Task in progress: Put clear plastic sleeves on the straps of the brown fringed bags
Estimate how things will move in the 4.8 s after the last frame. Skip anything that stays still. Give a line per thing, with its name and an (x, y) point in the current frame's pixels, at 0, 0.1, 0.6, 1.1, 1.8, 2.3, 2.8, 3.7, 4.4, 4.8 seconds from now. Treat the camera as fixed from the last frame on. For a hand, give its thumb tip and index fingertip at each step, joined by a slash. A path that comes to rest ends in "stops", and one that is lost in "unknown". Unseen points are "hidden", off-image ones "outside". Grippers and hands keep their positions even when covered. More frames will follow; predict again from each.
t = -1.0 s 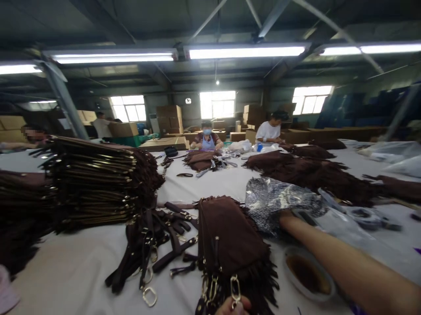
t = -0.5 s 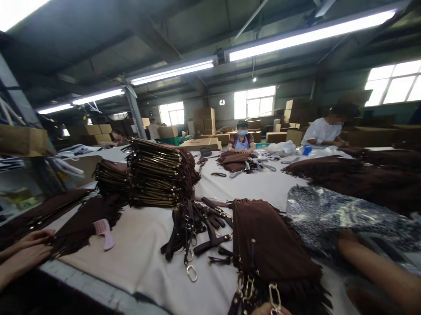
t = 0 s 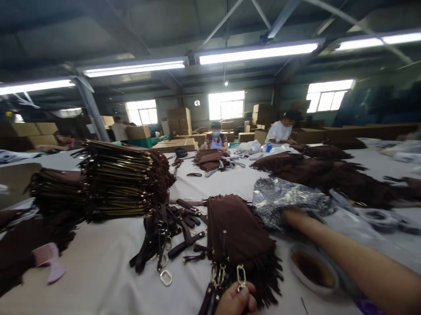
brown fringed bag with strap: hidden (240, 234) (240, 242) (243, 249) (243, 245) (238, 242) (238, 244) (246, 255) stops
clear plastic sleeve: hidden hidden (296, 306) outside outside outside outside outside outside outside
right hand: (276, 208)/(275, 208) (287, 213)/(286, 217) (293, 285)/(300, 298) (280, 306)/(289, 313) (309, 297)/(319, 309) (260, 279)/(264, 297) outside outside outside outside

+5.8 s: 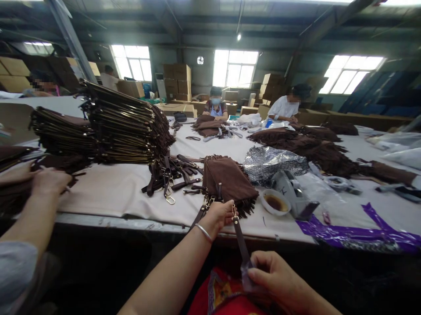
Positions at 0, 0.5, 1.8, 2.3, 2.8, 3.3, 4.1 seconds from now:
clear plastic sleeve: (248, 277) (252, 257) (232, 239) (227, 231) (224, 238) (220, 252) (218, 261)
left hand: (234, 201)/(233, 206) (234, 199)/(232, 200) (234, 219)/(234, 221) (234, 255)/(232, 261) (231, 213)/(231, 219) (227, 222)/(226, 229) (222, 226)/(222, 232)
right hand: (246, 272)/(252, 278) (238, 222)/(241, 231) (228, 197)/(228, 201) (229, 195)/(231, 198) (234, 197)/(232, 197) (227, 221)/(227, 223) (221, 233)/(221, 227)

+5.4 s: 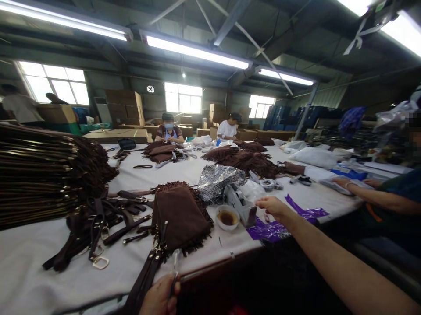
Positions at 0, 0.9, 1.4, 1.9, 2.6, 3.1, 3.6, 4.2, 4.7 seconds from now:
brown fringed bag with strap: (180, 217) (175, 220) (171, 222) (168, 223) (172, 222) stops
clear plastic sleeve: (176, 267) (170, 269) (164, 275) (160, 281) (166, 277) (166, 278) outside outside outside
left hand: (177, 270)/(178, 282) (172, 279)/(173, 295) (169, 283)/(171, 294) (167, 283)/(170, 293) (167, 288)/(161, 274) (167, 284)/(170, 291) (169, 283)/(170, 290) (170, 281)/(167, 298) (181, 289)/(184, 278)
right hand: (258, 205)/(259, 209) (189, 269)/(193, 277) (173, 278)/(176, 285) (159, 272)/(164, 274) (172, 271)/(169, 256) (175, 276)/(171, 259) (177, 278)/(178, 256) (177, 280)/(179, 255) (177, 281)/(181, 294)

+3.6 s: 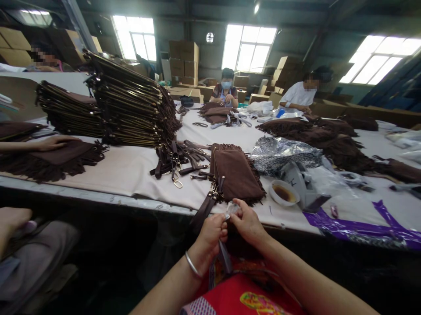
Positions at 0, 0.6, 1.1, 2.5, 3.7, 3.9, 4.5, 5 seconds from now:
clear plastic sleeve: (226, 241) (228, 246) (241, 245) (260, 240) (253, 246) stops
left hand: (228, 215)/(227, 220) (227, 214)/(226, 223) (241, 223)/(241, 217) (238, 218)/(236, 222) (233, 211)/(234, 215) (233, 210)/(232, 219) (243, 208)/(237, 216) (243, 210)/(237, 218)
right hand: (232, 215)/(232, 201) (232, 216)/(233, 201) (236, 216)/(236, 226) (240, 221)/(240, 225) (239, 220)/(245, 231) stops

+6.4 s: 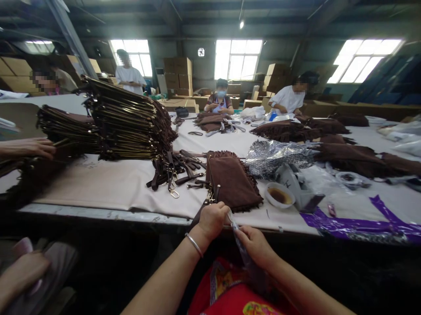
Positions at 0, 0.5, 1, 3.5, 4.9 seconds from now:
brown fringed bag with strap: (232, 181) (231, 183) (233, 182) (260, 144) (211, 179)
clear plastic sleeve: (245, 252) (234, 236) (239, 242) (269, 200) (261, 215)
brown fringed bag with strap: hidden hidden hidden (212, 186) (219, 205)
left hand: (227, 215)/(228, 215) (220, 191)/(216, 188) (217, 187)/(217, 190) (185, 155)/(184, 156) (235, 218)/(235, 222)
right hand: (235, 229)/(239, 240) (242, 239)/(242, 243) (244, 220)/(240, 230) (267, 140)/(260, 147) (236, 222)/(236, 234)

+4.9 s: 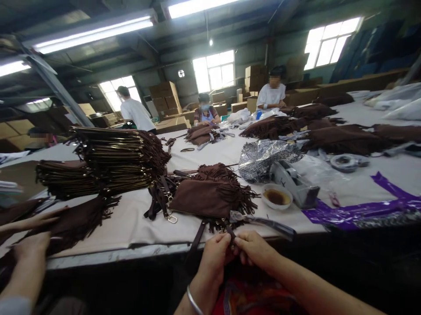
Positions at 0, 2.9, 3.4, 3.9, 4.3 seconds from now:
brown fringed bag with strap: (214, 223) hidden hidden hidden (209, 181)
clear plastic sleeve: hidden (311, 169) (311, 170) (306, 186) (230, 241)
right hand: (233, 239)/(236, 252) (305, 175)/(311, 175) (311, 178)/(311, 180) (317, 188)/(309, 187) (241, 246)/(236, 244)

